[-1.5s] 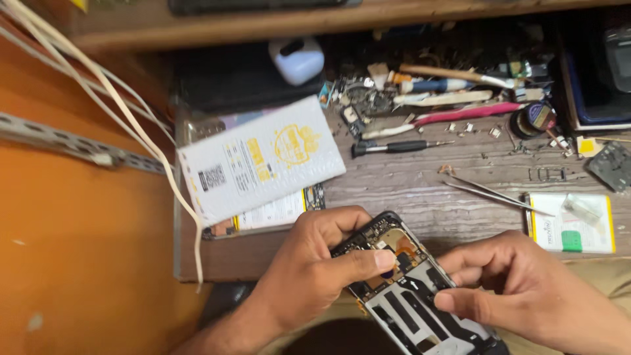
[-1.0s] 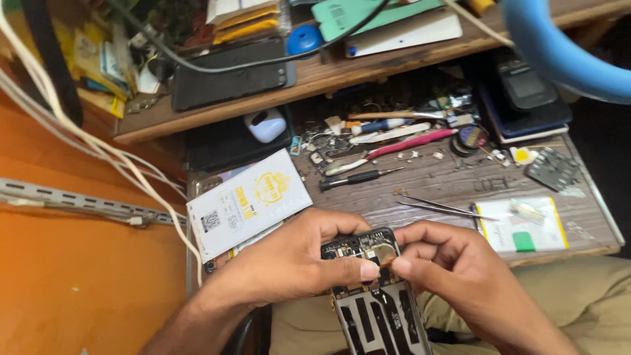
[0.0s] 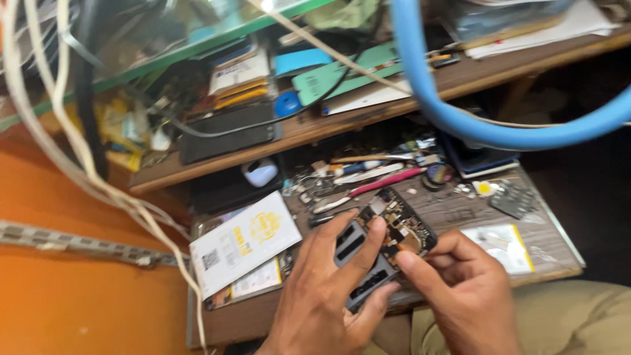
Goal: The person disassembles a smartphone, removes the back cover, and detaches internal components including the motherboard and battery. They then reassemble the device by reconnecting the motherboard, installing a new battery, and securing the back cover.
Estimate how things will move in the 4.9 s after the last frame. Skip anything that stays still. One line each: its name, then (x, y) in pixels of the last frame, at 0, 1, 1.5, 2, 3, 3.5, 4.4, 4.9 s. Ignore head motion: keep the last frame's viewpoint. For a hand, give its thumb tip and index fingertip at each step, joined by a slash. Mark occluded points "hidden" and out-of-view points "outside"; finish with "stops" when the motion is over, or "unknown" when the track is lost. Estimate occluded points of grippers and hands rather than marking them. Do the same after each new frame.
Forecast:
opened smartphone chassis with motherboard: (375, 251) (203, 270) hidden hidden (180, 269) (177, 274) (167, 277) (166, 277)
replacement phone screen with green backing: hidden hidden hidden hidden hidden hidden (279, 221) (372, 209)
white Crown LCD bubble sleeve: (245, 243) (251, 241) hidden hidden (230, 250) (229, 253) (216, 256) (216, 256)
left hand: (390, 293)/(382, 221) (184, 272)/(201, 241) unknown
right hand: (410, 260)/(417, 256) (280, 216)/(274, 211) unknown

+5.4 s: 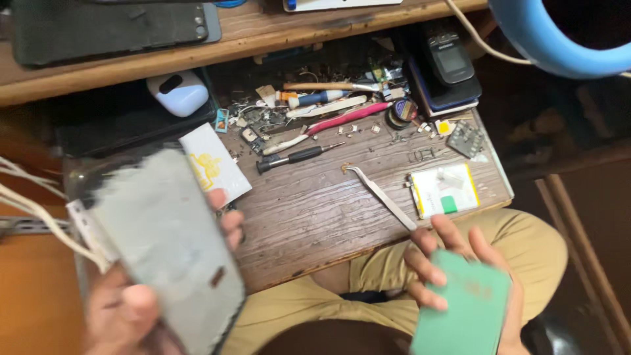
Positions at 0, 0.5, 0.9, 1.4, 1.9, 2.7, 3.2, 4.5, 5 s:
opened smartphone chassis with motherboard: (163, 251) (267, 256) (302, 259) (323, 257) (339, 259) (347, 260) (352, 260) (354, 299) (408, 290)
replacement phone screen with green backing: (461, 311) (433, 306) (472, 262) (411, 278) (398, 265) (404, 253) (366, 259) (374, 284) (424, 285)
left hand: (139, 285)/(176, 188) (245, 268)/(273, 208) (288, 272)/(303, 215) (322, 274)/(321, 215) (350, 291)/(333, 217) (360, 301)/(347, 221) (371, 314)/(357, 231) (366, 354)/(382, 250) (401, 325)/(410, 275)
right hand: (480, 230)/(442, 221) (470, 328)/(405, 269) (487, 291)/(428, 245) (421, 325)/(399, 249) (402, 326)/(397, 237) (403, 308)/(396, 225) (366, 331)/(379, 239) (381, 308)/(399, 235) (412, 308)/(414, 264)

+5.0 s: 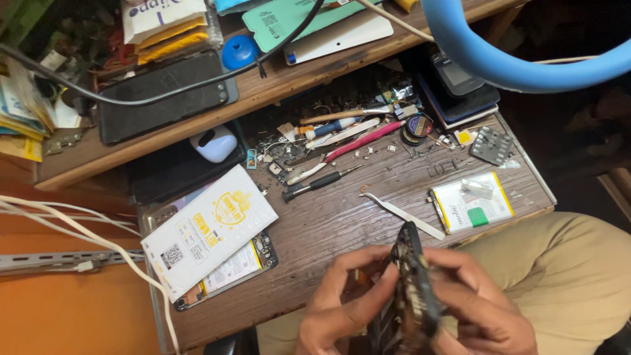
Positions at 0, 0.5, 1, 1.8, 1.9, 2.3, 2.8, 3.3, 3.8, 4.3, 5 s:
opened smartphone chassis with motherboard: (412, 296) (412, 270) (414, 280) (401, 307) (396, 300) (356, 260) (349, 252) (348, 249) (348, 250) (348, 252) (346, 274)
left hand: (393, 325)/(403, 279) (421, 312)/(419, 253) (438, 345)/(373, 226) (364, 279)/(368, 266) (357, 275)/(359, 258) (332, 250)/(332, 236) (325, 245)/(325, 234) (324, 246)/(321, 231) (323, 246)/(319, 232) (324, 247)/(323, 235) (330, 258)/(330, 242)
right hand: (426, 316)/(424, 272) (423, 301)/(423, 267) (428, 282)/(420, 263) (413, 299)/(400, 271) (408, 291)/(394, 251) (365, 286)/(370, 251) (364, 280)/(353, 258) (371, 272)/(347, 258) (375, 271)/(346, 259) (370, 270)/(340, 262) (390, 263)/(376, 247)

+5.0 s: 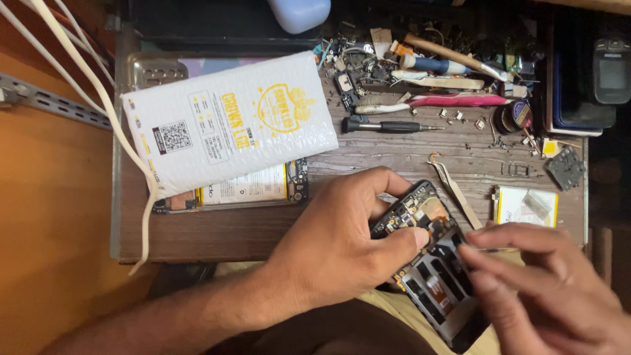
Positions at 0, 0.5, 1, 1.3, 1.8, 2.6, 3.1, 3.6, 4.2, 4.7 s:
opened smartphone chassis with motherboard: (431, 266) (422, 291) (420, 297) (417, 300) (412, 299) (413, 322) (408, 318) (412, 324) (410, 325) (420, 282)
left hand: (419, 238)/(410, 211) (413, 257)/(414, 233) (407, 264)/(409, 246) (403, 265)/(413, 254) (403, 269)/(414, 252) (406, 293)/(425, 275) (410, 283)/(425, 266) (415, 289)/(430, 274) (412, 288)/(429, 278) (407, 246)/(413, 225)
right hand: (474, 269)/(469, 245) (423, 293)/(423, 231) (415, 290)/(415, 233) (413, 295)/(418, 235) (409, 293)/(425, 216) (406, 322)/(407, 284) outside/(396, 275) (398, 341)/(400, 297) (395, 328)/(396, 303) (539, 263)/(576, 227)

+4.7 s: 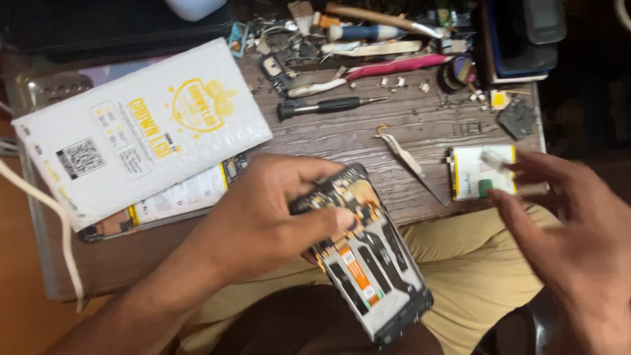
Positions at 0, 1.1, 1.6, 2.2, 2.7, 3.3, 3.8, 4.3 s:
opened smartphone chassis with motherboard: (365, 253) (366, 233) (365, 235) (367, 232) (369, 221) (372, 219) (370, 221) (380, 228)
white phone battery with yellow edges and green sticker: (483, 173) (483, 173) (483, 173) (475, 167) (491, 165) (396, 233) (387, 242) (398, 254)
small shiny rectangular shield plate: (494, 159) (499, 155) (430, 141) (438, 139) stops
left hand: (343, 221)/(352, 197) (345, 203)/(353, 186) (343, 205)/(353, 190) (346, 203)/(355, 185) (342, 195)/(353, 174) (351, 194)/(362, 168) (345, 194)/(356, 166) (352, 209)/(364, 170)
right hand: (486, 204)/(514, 162) (487, 161)/(497, 146) (450, 157)/(456, 135) (482, 184)/(494, 150) (490, 177)/(488, 152) (424, 232)/(423, 199) (409, 240)/(420, 207) (400, 249)/(407, 191)

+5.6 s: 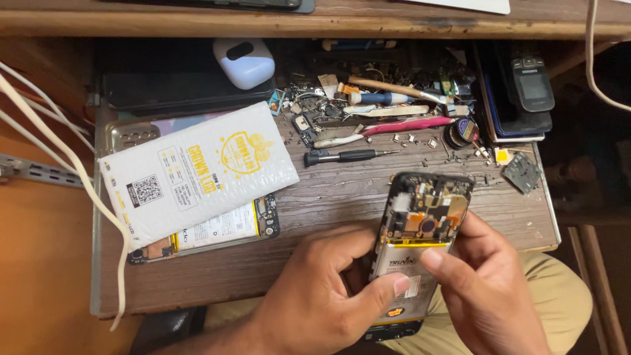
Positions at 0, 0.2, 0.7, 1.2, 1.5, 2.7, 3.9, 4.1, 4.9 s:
opened smartphone chassis with motherboard: (416, 254) (421, 263) (421, 267) (415, 267) (417, 270) (413, 263) (405, 230) (406, 276) outside
white phone battery with yellow edges and green sticker: (405, 284) (407, 291) (404, 295) (403, 295) (404, 298) (402, 291) (411, 265) (422, 320) hidden
left hand: (403, 284)/(392, 269) (405, 293)/(384, 280) (403, 298)/(390, 282) (398, 298)/(390, 278) (398, 304)/(389, 280) (396, 293)/(390, 273) (404, 284)/(404, 241) (364, 312)/(417, 201) outside
right hand: (431, 255)/(421, 220) (418, 258)/(414, 235) (424, 269)/(417, 241) (444, 259)/(426, 233) (446, 263)/(428, 233) (442, 253)/(427, 231) (433, 284)/(415, 263) (435, 314)/(395, 291) outside

